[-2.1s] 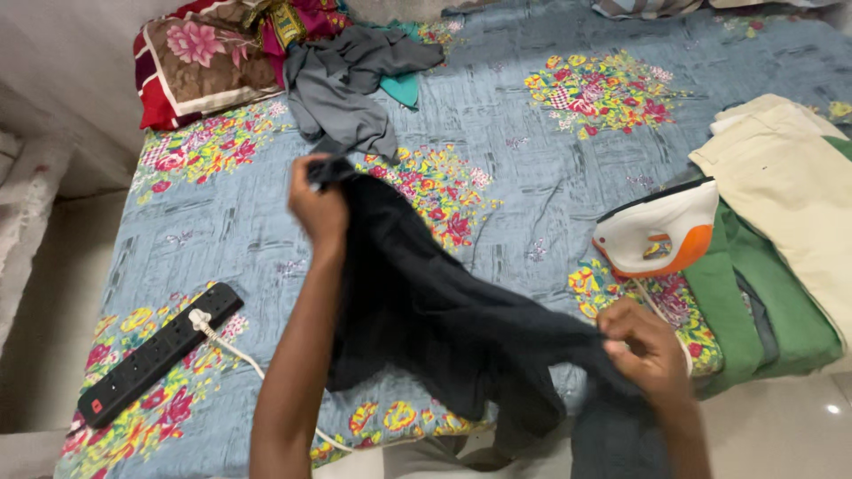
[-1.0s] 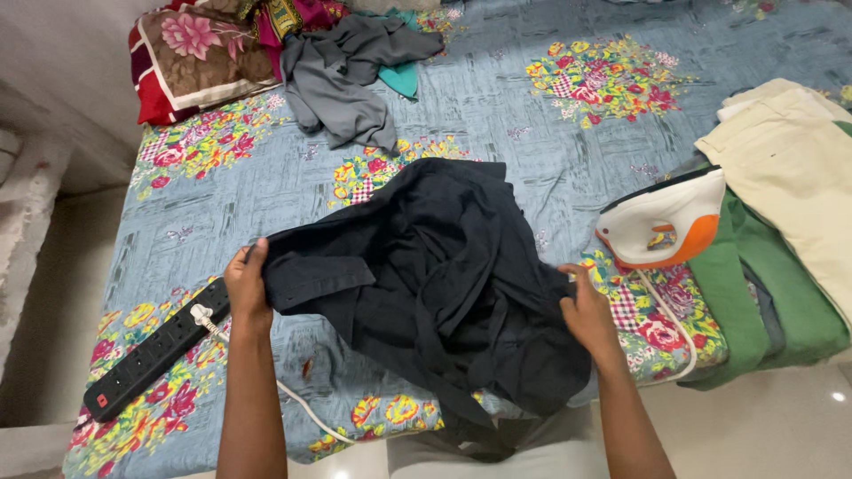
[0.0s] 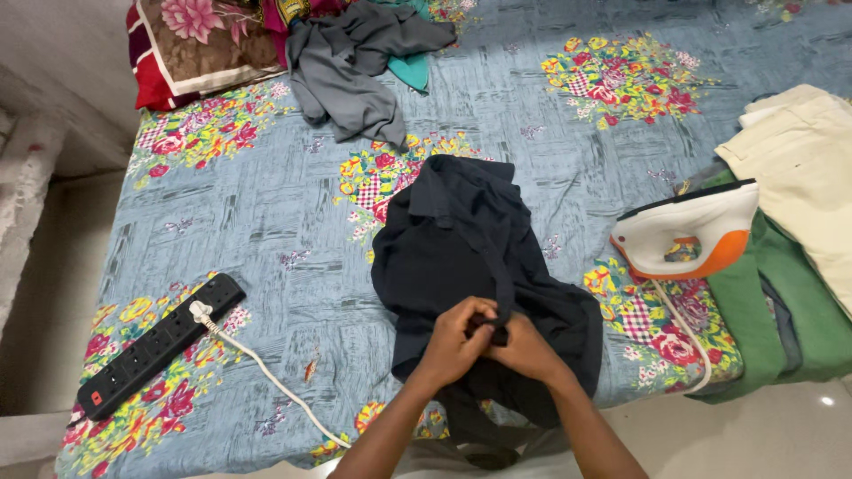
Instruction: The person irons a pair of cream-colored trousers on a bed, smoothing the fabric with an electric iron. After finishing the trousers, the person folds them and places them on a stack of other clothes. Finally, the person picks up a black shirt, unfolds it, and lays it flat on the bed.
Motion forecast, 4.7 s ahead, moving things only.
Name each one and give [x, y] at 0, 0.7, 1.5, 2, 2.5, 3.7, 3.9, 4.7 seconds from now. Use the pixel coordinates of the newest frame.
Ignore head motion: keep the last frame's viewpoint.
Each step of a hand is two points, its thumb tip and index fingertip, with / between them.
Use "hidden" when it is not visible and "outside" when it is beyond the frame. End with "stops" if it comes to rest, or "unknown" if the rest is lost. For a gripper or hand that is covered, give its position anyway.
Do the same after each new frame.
black long-sleeved shirt: [466, 273] [444, 271] [469, 283] [470, 287] [458, 300] [451, 230] [449, 235] [460, 252]
left hand: [485, 324]/[486, 313] [435, 284]/[411, 261] [294, 150]/[286, 118] [392, 202]/[407, 158] [388, 202]/[392, 186] [373, 320]/[356, 293] [366, 319]/[358, 298] [353, 342]/[345, 338]
right hand: [480, 344]/[478, 314] [488, 266]/[491, 252] [634, 198]/[701, 137] [592, 216]/[604, 156] [544, 240]/[548, 234] [533, 290]/[564, 266] [551, 290]/[560, 270] [596, 323]/[604, 288]

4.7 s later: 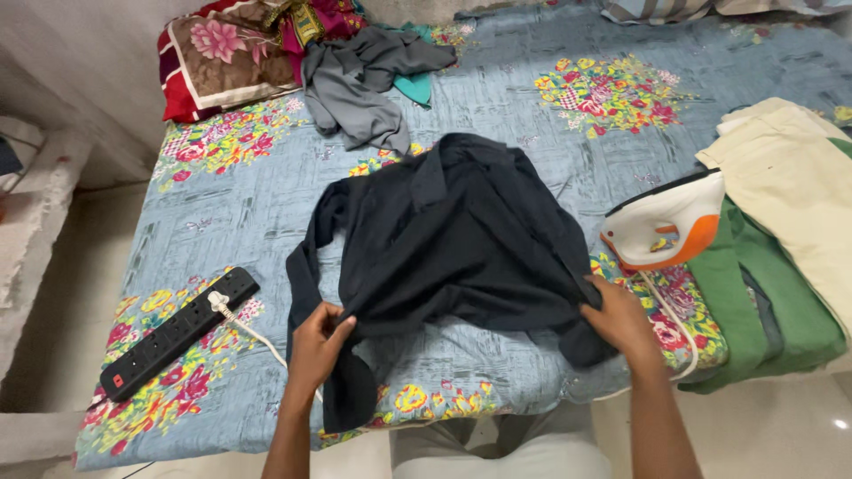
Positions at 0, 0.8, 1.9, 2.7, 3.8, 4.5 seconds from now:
black long-sleeved shirt: [455, 242] [454, 251] [446, 246] [456, 242] [461, 265] [469, 272]
left hand: [357, 322]/[349, 319] [269, 277]/[241, 272] [484, 289]/[482, 279] [393, 355]/[378, 348] [383, 326]/[370, 316] [328, 301]/[352, 338]
right hand: [581, 308]/[588, 276] [557, 249]/[572, 254] [615, 102]/[599, 96] [562, 336]/[572, 314] [512, 362]/[507, 348] [669, 295]/[635, 326]

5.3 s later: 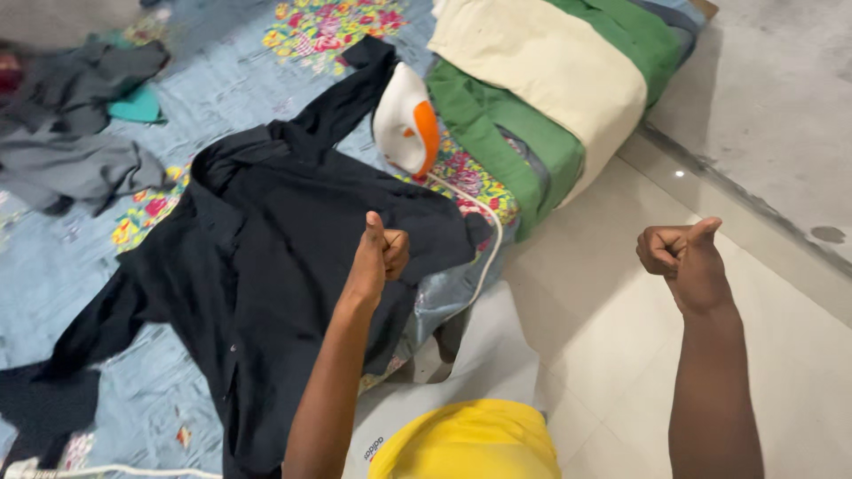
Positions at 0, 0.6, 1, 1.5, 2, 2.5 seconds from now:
right hand: [728, 222]/[679, 265] [747, 237]/[691, 278] [742, 235]/[689, 279] [735, 237]/[686, 280] stops

